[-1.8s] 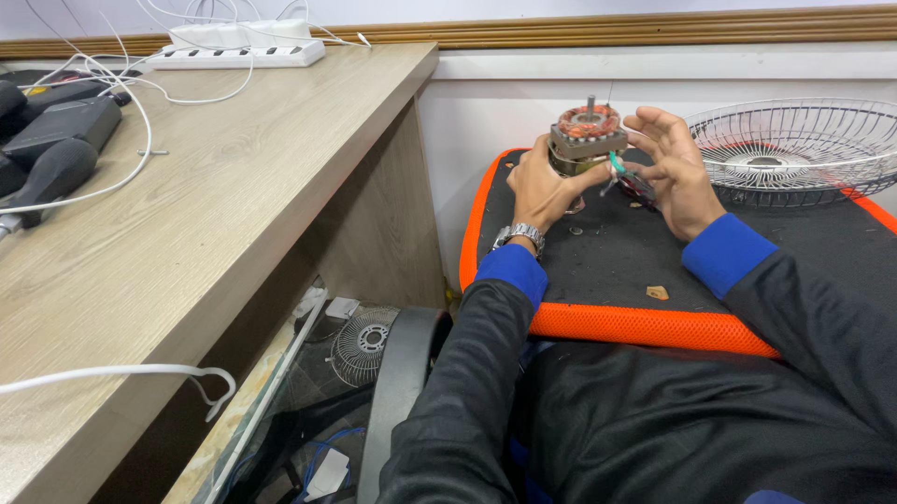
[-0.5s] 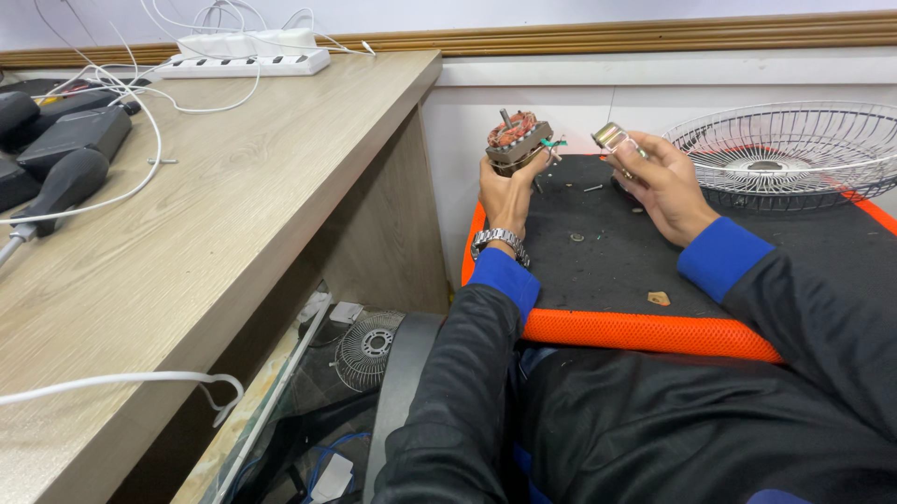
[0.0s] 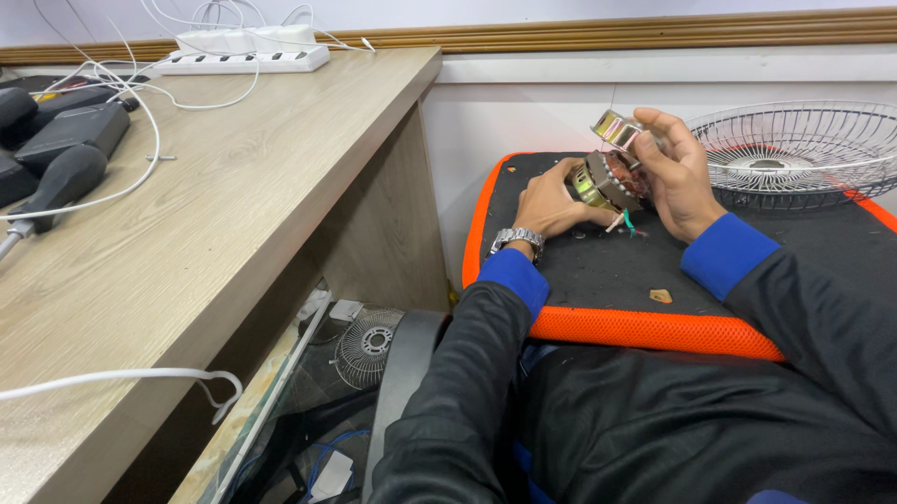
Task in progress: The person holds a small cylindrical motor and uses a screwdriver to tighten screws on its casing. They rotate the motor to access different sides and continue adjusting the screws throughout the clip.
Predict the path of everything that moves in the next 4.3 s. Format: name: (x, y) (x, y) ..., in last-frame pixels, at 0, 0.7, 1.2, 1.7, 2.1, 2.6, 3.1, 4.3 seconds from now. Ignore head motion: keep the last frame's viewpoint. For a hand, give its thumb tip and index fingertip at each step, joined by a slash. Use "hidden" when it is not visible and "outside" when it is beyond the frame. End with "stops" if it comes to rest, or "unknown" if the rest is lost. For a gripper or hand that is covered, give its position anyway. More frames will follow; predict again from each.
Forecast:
small cylindrical fan motor: (607, 182) (594, 166) (583, 161) (587, 164) (591, 166) (596, 166) stops
metal motor end cap: (617, 132) (602, 144) (581, 142) (587, 144) (593, 143) (599, 143) (599, 143) (608, 146)
left hand: (613, 221)/(582, 167) (603, 199)/(571, 154) (600, 186)/(550, 139) (606, 187)/(560, 147) (612, 197)/(565, 152) (622, 197)/(569, 160) (615, 195)/(570, 160) (617, 203)/(577, 155)
right hand: (642, 135)/(636, 115) (610, 164)/(612, 127) (605, 178)/(609, 133) (626, 159)/(612, 131) (616, 165)/(604, 147) (614, 168)/(610, 154) (621, 162)/(612, 136) (618, 160)/(628, 124)

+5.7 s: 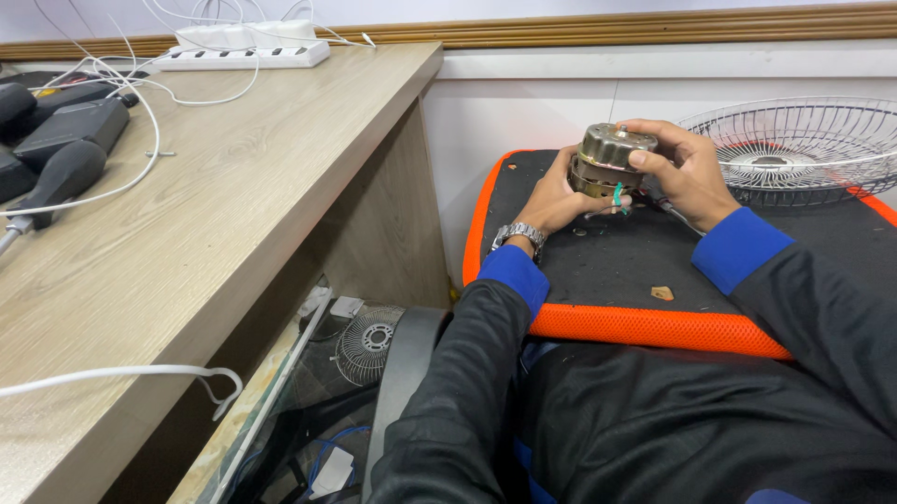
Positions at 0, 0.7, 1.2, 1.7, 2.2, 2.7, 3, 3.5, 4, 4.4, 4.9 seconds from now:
metal motor end cap: (617, 146) (617, 144) (609, 143) (600, 143) stops
small silver screw: hidden hidden hidden hidden hidden hidden hidden hidden (623, 169) (642, 150) (654, 134)
left hand: (615, 206)/(589, 151) (589, 163)/(582, 140) (610, 163)/(577, 139) (609, 168)/(578, 131) (608, 166)/(578, 134) (607, 167)/(577, 137) (604, 166)/(577, 138) (607, 167)/(578, 133) (605, 166)/(574, 136) stops
right hand: (635, 157)/(623, 130) (613, 175)/(624, 125) (610, 181)/(630, 118) (612, 188)/(609, 146) (672, 174)/(656, 164) (679, 211)/(664, 198) (673, 215)/(666, 201) (640, 178)/(636, 171) (645, 177)/(641, 168) (659, 147)/(655, 136) (661, 120)/(673, 109)

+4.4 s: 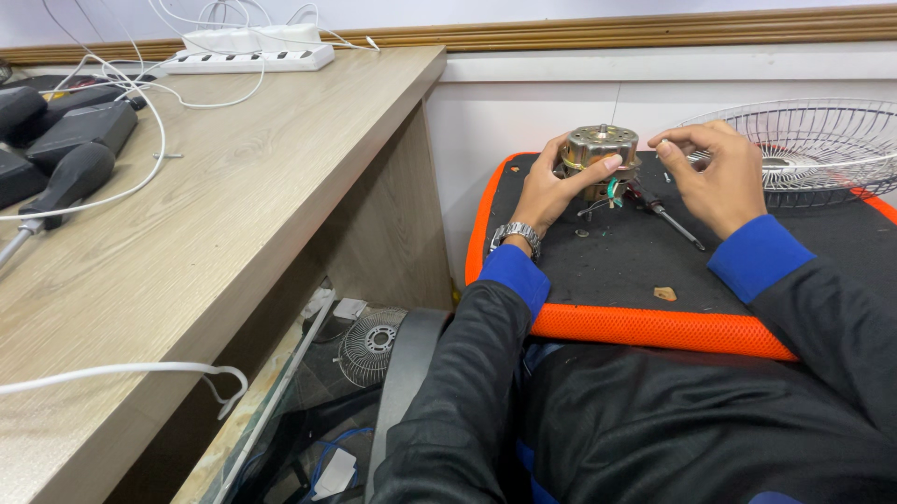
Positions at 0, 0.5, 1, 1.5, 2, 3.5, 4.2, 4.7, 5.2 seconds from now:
small cylindrical fan motor: (601, 165) (600, 166) (601, 166) (597, 164) (586, 163) (557, 177) (566, 182) (561, 184) (579, 180)
metal motor end cap: (603, 143) (602, 143) (601, 144) (597, 143) (582, 143) (544, 161) (549, 166) (545, 171) (563, 166)
small silver screw: (646, 151) (658, 135) (639, 141) (628, 149) hidden hidden hidden hidden hidden
small silver screw: hidden hidden hidden hidden hidden (601, 184) hidden hidden (611, 154)
left hand: (609, 167)/(581, 136) (609, 168)/(579, 141) (608, 167)/(579, 142) (606, 163)/(578, 144) (580, 148)/(566, 149) (560, 158)/(529, 154) (572, 161)/(549, 150) (567, 160)/(542, 153) (565, 159)/(559, 144)
right hand: (662, 147)/(658, 137) (664, 121)/(676, 109) (645, 148)/(649, 135) (642, 157)/(634, 144) (626, 195)/(624, 140) (636, 172)/(633, 155) (600, 179)/(590, 175) (598, 192)/(602, 186) (619, 149)/(616, 146)

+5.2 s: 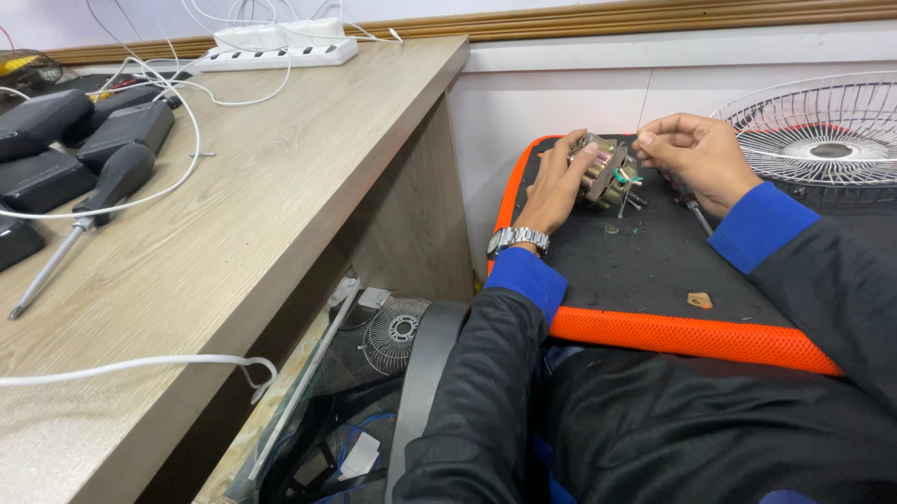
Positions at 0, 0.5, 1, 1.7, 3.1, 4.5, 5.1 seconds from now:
small silver screw: hidden hidden hidden hidden (639, 203) (631, 147) (625, 151)
left hand: (586, 151)/(581, 135) (575, 146)/(579, 132) (582, 148)/(592, 140) (614, 186)/(593, 138) (608, 177)/(576, 136) (609, 176)/(579, 139) (627, 185)/(603, 138)
right hand: (644, 139)/(641, 136) (642, 158)/(641, 145) (646, 167)/(633, 160) (667, 180)/(660, 166) (643, 211)/(654, 207) (634, 167)/(633, 161) (633, 157)/(628, 154)

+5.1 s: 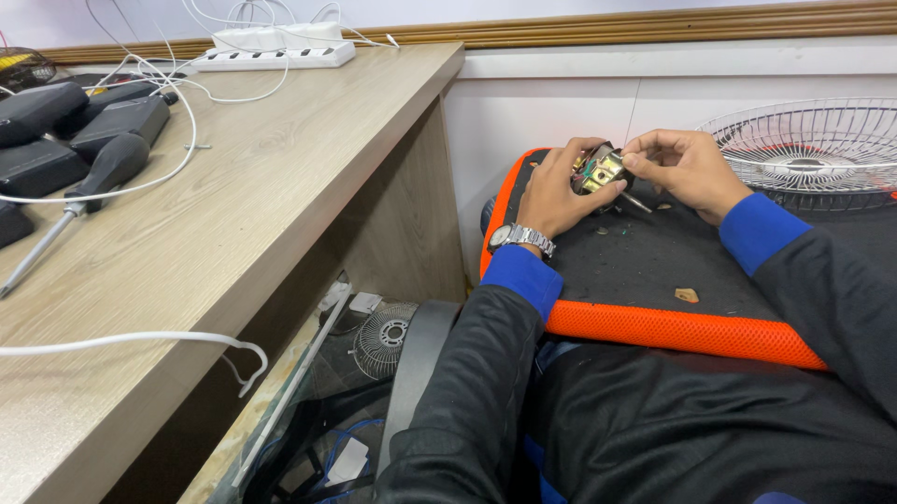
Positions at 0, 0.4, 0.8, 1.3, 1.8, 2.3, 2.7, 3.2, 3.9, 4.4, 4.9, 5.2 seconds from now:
small cylindrical fan motor: (600, 172) (600, 172) (604, 171) (604, 172) (600, 173) (598, 173) (599, 172) (598, 171) (628, 181) (623, 183) (612, 176) (607, 178)
metal motor end cap: hidden hidden hidden hidden hidden hidden hidden hidden (657, 178) (647, 184) (630, 179) (624, 184)
red and black screwdriver: (699, 201) (699, 201) (699, 201) (699, 201) (699, 201) (699, 201) (702, 192) (688, 159) (697, 164) (689, 156) (669, 157) (654, 160)
left hand: (622, 189)/(599, 144) (623, 191)/(602, 145) (624, 188)/(602, 146) (624, 186)/(597, 148) (613, 179)/(598, 138) (596, 177)/(594, 135) (623, 168)/(587, 146) (621, 166)/(577, 148) (629, 191)/(616, 145) (627, 185)/(611, 161) (609, 171)/(598, 160) (608, 173)/(596, 166)
right hand: (628, 162)/(623, 160) (627, 163)/(626, 161) (630, 161)/(629, 165) (634, 165)/(631, 165) (671, 175)/(675, 166) (669, 215)/(698, 179) (692, 212)/(725, 191) (691, 158)/(690, 180) (672, 153)/(675, 161) (656, 162)/(671, 173) (642, 170)/(640, 169) (624, 175)/(646, 165)

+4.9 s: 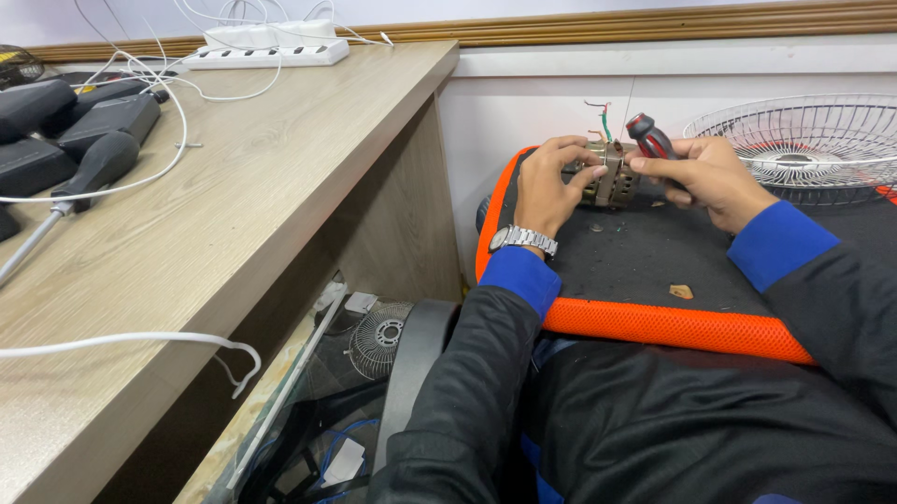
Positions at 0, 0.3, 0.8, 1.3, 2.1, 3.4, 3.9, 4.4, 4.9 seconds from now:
red and black screwdriver: (662, 154) (647, 157) (656, 154) (651, 157) (653, 153) (692, 146) (677, 156) (653, 171) (659, 174)
left hand: (603, 168)/(593, 158) (602, 170)/(591, 163) (585, 159)/(578, 160) (599, 169)/(590, 175) (598, 173)/(590, 164) (640, 229)/(619, 225) (626, 227)/(612, 226) (615, 207)/(597, 199) (584, 164)/(575, 170)
right hand: (636, 167)/(635, 166) (619, 172)/(641, 162) (629, 170)/(642, 162) (625, 176)/(638, 174) (625, 173)/(631, 170) (658, 152)/(686, 155) (643, 164)/(672, 169) (621, 185)/(650, 156) (625, 189)/(636, 138)

